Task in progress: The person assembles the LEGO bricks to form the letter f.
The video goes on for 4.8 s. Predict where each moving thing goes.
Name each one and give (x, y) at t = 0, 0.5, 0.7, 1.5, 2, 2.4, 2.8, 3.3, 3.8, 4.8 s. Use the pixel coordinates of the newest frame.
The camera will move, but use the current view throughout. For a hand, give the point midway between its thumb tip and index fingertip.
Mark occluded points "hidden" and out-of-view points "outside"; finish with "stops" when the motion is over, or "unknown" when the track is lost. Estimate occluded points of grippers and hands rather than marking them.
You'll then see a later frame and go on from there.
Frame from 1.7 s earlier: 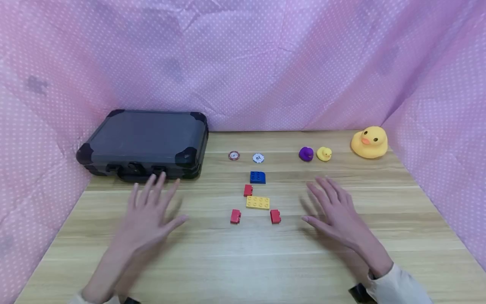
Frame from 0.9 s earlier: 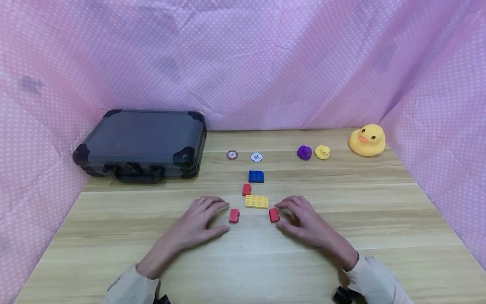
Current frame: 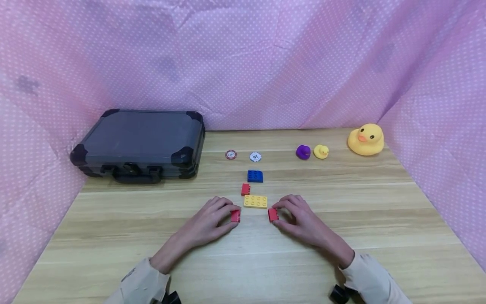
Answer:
small red LEGO brick: (273, 215) (273, 215) (272, 215) (270, 216) (259, 214) (252, 213) (250, 213) (249, 213) (247, 212) (245, 211)
right hand: (272, 219) (272, 220) (272, 220) (269, 220) (258, 219) (251, 218) (248, 218) (245, 218) (244, 216) (239, 216)

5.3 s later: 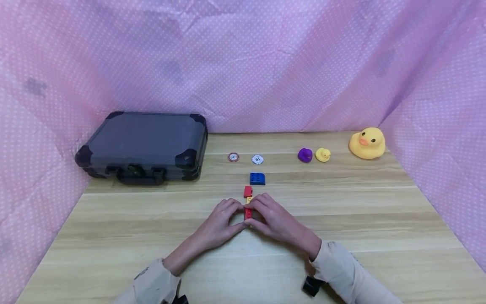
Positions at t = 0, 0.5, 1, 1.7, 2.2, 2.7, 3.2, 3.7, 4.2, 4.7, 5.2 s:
flat yellow LEGO plate: (249, 200) (249, 200) (249, 200) (249, 200) (259, 204) (260, 204) (261, 202) (259, 203) (258, 204) (254, 210) (253, 212)
right hand: (243, 218) (242, 218) (241, 218) (256, 206) (259, 207) (260, 208) (260, 205) (261, 206) (259, 207) (255, 213) (253, 215)

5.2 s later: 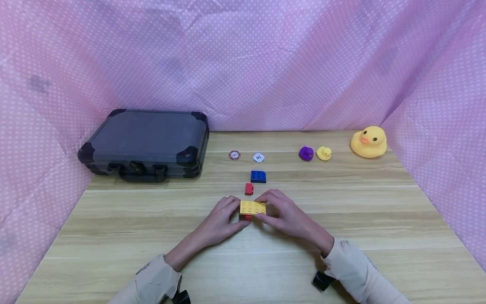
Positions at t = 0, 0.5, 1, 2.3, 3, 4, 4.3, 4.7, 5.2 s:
small red LEGO brick: (249, 188) (249, 188) (249, 188) (249, 188) (249, 189) (254, 188) (256, 186) (256, 191) (252, 198)
right hand: (254, 213) (253, 214) (253, 214) (253, 192) (250, 191) (255, 191) (257, 191) (257, 194) (253, 202)

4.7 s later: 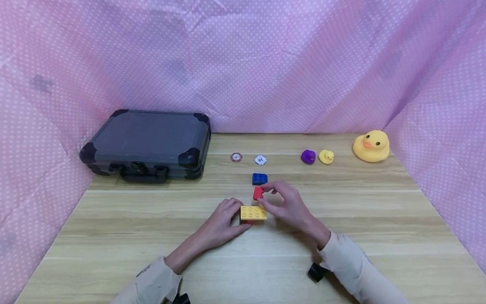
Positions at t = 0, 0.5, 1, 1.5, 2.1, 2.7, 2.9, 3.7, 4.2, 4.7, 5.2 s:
small red LEGO brick: (258, 193) (255, 201) (253, 206) (252, 208) stops
right hand: (259, 197) (255, 205) (252, 209) (249, 211) (248, 212) (247, 213) (247, 213) (247, 214) (247, 213) (260, 187) (260, 181)

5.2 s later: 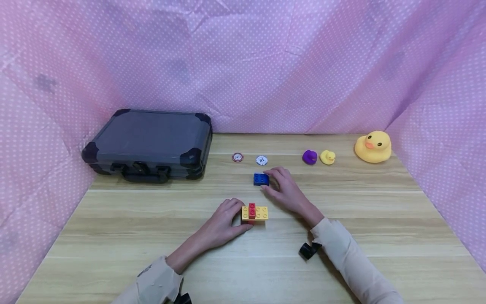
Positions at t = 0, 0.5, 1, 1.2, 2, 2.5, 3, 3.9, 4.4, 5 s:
curved blue LEGO brick: (261, 179) (261, 179) (263, 181) (263, 183) (262, 190) (261, 198) (260, 204) stops
right hand: (261, 181) (262, 181) (264, 183) (264, 185) (264, 193) (262, 201) (261, 208) stops

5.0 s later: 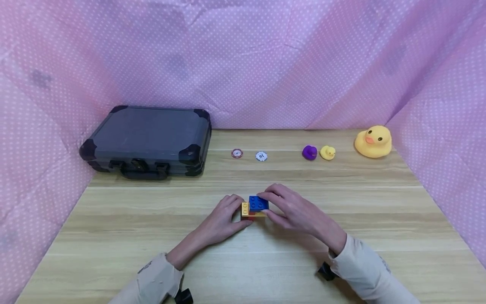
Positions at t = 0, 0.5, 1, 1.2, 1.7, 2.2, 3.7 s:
small red LEGO brick: hidden hidden hidden hidden hidden (250, 220) (254, 211)
small red LEGO brick: (251, 219) (251, 219) (251, 219) (251, 219) (251, 219) (250, 216) (254, 202)
flat yellow LEGO plate: (247, 210) (247, 210) (247, 211) (248, 211) (255, 214) (254, 210) (257, 195)
small red LEGO brick: (251, 214) (251, 214) (251, 214) (252, 214) (252, 213) (251, 209) (253, 189)
curved blue LEGO brick: (258, 203) (258, 203) (258, 203) (258, 204) (259, 204) (258, 199) (258, 184)
left hand: (248, 217) (249, 217) (249, 217) (248, 217) (248, 215) (242, 209) (245, 198)
right hand: (259, 207) (259, 207) (261, 206) (263, 207) (264, 213) (264, 211) (264, 198)

